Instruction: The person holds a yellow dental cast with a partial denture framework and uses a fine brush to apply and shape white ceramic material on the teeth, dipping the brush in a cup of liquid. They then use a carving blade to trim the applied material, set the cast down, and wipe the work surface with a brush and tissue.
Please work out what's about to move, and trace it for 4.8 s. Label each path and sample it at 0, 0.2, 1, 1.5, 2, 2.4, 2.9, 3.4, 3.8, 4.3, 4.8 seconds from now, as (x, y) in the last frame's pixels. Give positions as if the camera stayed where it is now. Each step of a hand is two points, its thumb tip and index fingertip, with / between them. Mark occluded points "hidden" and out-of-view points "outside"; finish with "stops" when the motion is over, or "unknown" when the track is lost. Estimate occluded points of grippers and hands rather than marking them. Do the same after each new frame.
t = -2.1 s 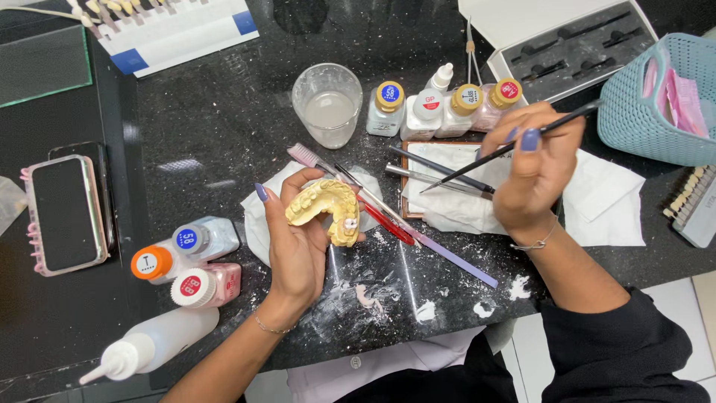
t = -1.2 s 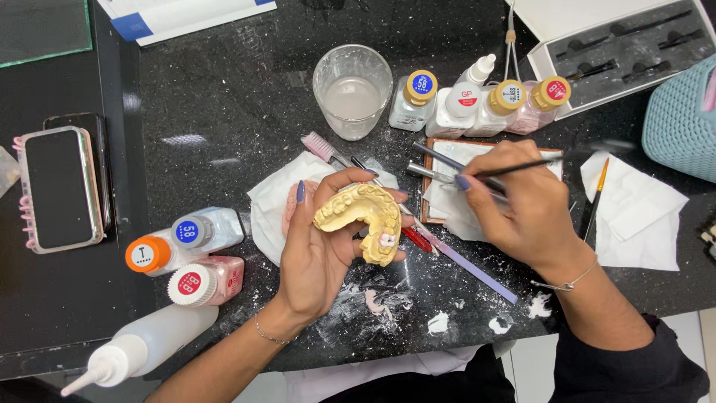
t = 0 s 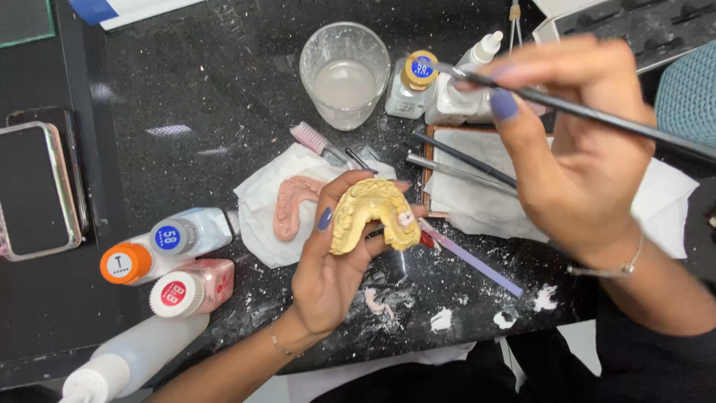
yellow dental cast: (375, 208) (380, 212) (377, 233) (366, 229) (369, 226) (371, 226) (356, 246) (332, 236) (325, 215) (331, 213) (341, 208)
long black fine-tipped brush: (576, 110) (377, 10) (611, 245) (602, 249) (609, 269) (626, 261) (561, 315) (542, 274) (519, 268) (513, 274) (520, 263)
left hand: (327, 217)/(367, 175) (336, 218)/(377, 178) (333, 225)/(382, 200) (321, 225)/(369, 196) (323, 222)/(373, 191) (326, 221)/(376, 190) (310, 262)/(356, 201) (278, 240)/(333, 198) (274, 212)/(320, 185) (282, 209)/(327, 183) (294, 205)/(351, 171)
right hand: (492, 97)/(508, 73) (360, 43)/(368, 36) (582, 214)/(589, 197) (568, 234)/(571, 215) (578, 232)/(568, 231) (592, 246)/(599, 219) (503, 302)/(501, 283) (477, 271)/(457, 243) (468, 242)/(462, 222) (463, 257)/(447, 240) (445, 231)/(449, 211)

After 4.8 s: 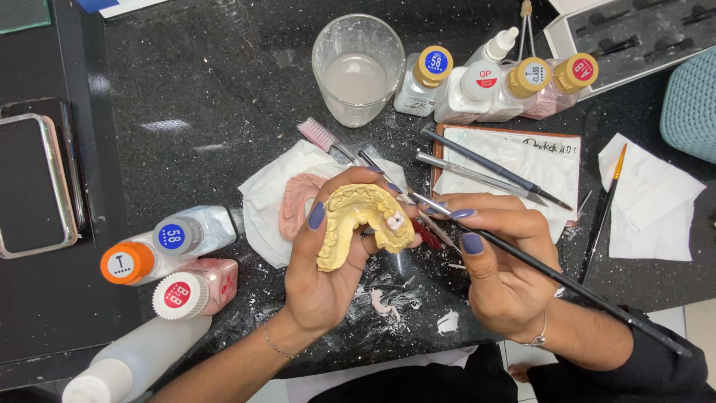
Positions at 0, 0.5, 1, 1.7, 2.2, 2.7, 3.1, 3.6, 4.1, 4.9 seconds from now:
yellow dental cast: (362, 214) (369, 227) (367, 228) (388, 253) (368, 230) (354, 217) (347, 215) (355, 222) stops
long black fine-tipped brush: (548, 272) (559, 307) (556, 298) (679, 149) (511, 263) (537, 251) (534, 255) (533, 289) (532, 290) (537, 293)
left hand: (316, 211)/(372, 176) (327, 227)/(380, 192) (325, 223)/(378, 194) (355, 253)/(425, 208) (338, 232)/(386, 164) (314, 206)/(375, 157) (303, 219)/(369, 157) (313, 221)/(377, 163) (316, 223)/(379, 167) (315, 225)/(376, 170)
right hand: (469, 238)/(473, 218) (495, 280)/(479, 258) (489, 276)/(473, 260) (657, 189)/(641, 175) (469, 243)/(469, 210) (451, 223)/(447, 201) (464, 238)/(454, 217) (454, 261)/(449, 246) (455, 265)/(449, 250) (457, 270)/(449, 254)

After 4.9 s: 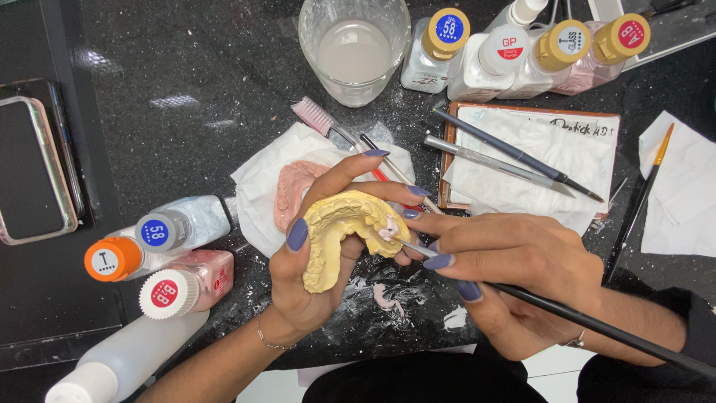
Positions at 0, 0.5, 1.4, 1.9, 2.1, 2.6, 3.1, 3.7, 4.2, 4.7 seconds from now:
yellow dental cast: (349, 224) (347, 211) (337, 247) (334, 247) (332, 246) (341, 244) (341, 241) (362, 232) (374, 228) (351, 239)
long black fine-tipped brush: (556, 309) (601, 21) outside outside outside outside outside outside outside hidden
left hand: (298, 227)/(376, 157) (299, 193)/(391, 152) (285, 236)/(378, 202) (279, 230)/(373, 205) (278, 228)/(372, 203) (292, 225)/(381, 200) (297, 225)/(376, 204) (324, 214)/(407, 188) (341, 208)/(430, 192) (317, 217)/(404, 199)
right hand: (464, 276)/(454, 257) (504, 69)/(513, 42) outside (714, 275)/(709, 256) (701, 285)/(705, 265) (697, 293)/(707, 278) outside outside outside outside

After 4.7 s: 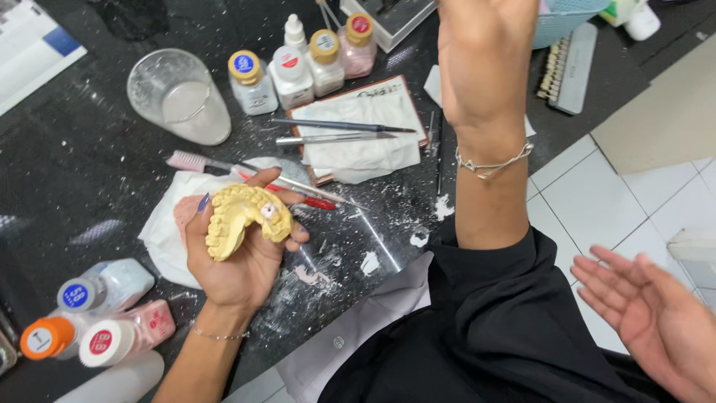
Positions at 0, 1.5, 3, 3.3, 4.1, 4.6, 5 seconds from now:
yellow dental cast: (245, 213) (244, 208) (221, 178) (229, 184) stops
long black fine-tipped brush: hidden (542, 152) (349, 147) (361, 145) (354, 169) (356, 173) (362, 179)
left hand: (204, 202)/(275, 171) (201, 197)/(270, 169) (167, 178)/(232, 129) (178, 191)/(246, 142) (184, 194)/(253, 147) stops
right hand: outside (519, 131)/(518, 124) (299, 149)/(293, 135) (323, 165)/(309, 160) (315, 187)/(310, 170) (316, 190)/(312, 179) (319, 196)/(318, 184)

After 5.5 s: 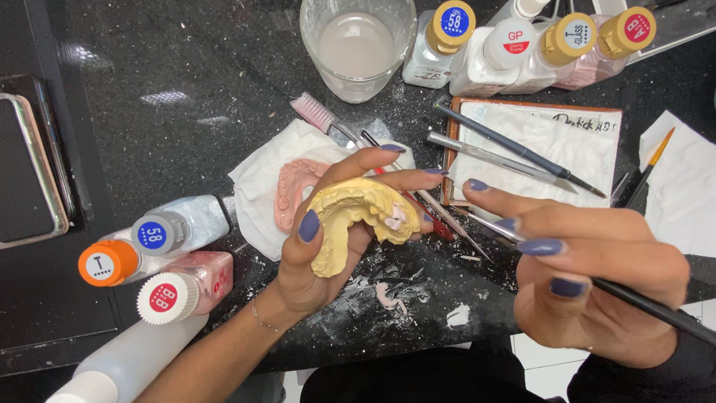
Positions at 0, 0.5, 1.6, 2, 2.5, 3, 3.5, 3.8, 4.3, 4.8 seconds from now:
yellow dental cast: (358, 212) (351, 232) (372, 245) (356, 271) (381, 270) (384, 265) stops
long black fine-tipped brush: (593, 279) (564, 324) (485, 333) (560, 346) (570, 338) (554, 337) (549, 339) (549, 340) (554, 342) (556, 342)
left hand: (309, 222)/(395, 149) (291, 242)/(393, 174) (306, 220)/(431, 190) (283, 241)/(411, 202) (341, 216)/(439, 220) (351, 209)/(444, 220) (357, 211)/(450, 222) (358, 210)/(445, 227) stops
right hand: (511, 282)/(509, 249) (501, 302)/(495, 283) (488, 347)/(515, 335) (514, 322)/(552, 308) (572, 347)/(520, 336) (512, 340)/(499, 326) (502, 330)/(497, 319) (497, 330)/(493, 322) (493, 322)/(492, 327) (497, 320)/(495, 327)

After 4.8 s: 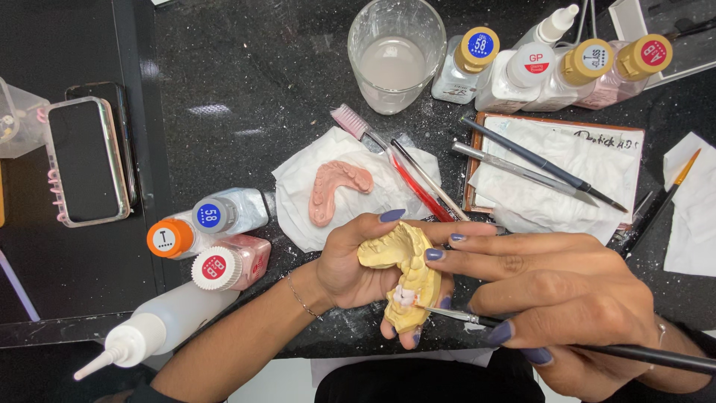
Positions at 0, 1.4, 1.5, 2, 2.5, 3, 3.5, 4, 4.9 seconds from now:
yellow dental cast: (408, 266) (398, 272) (394, 263) (406, 231) (402, 220) (416, 285) (389, 224) (379, 204) (389, 225)
long black fine-tipped brush: (568, 338) outside outside outside (430, 4) outside outside (639, 246) (606, 282)
left hand: (386, 214)/(467, 240) (370, 242)/(447, 222) (366, 229)/(445, 208) (377, 207)/(445, 169) (368, 191)/(455, 183) (394, 251)/(476, 280) (360, 195)/(440, 192) (336, 184)/(417, 172) (347, 209)/(426, 208)
right hand: (512, 316)/(510, 322) outside outside outside (404, 51)/(421, 34) outside outside (508, 223)/(491, 195) (532, 277)/(519, 259)

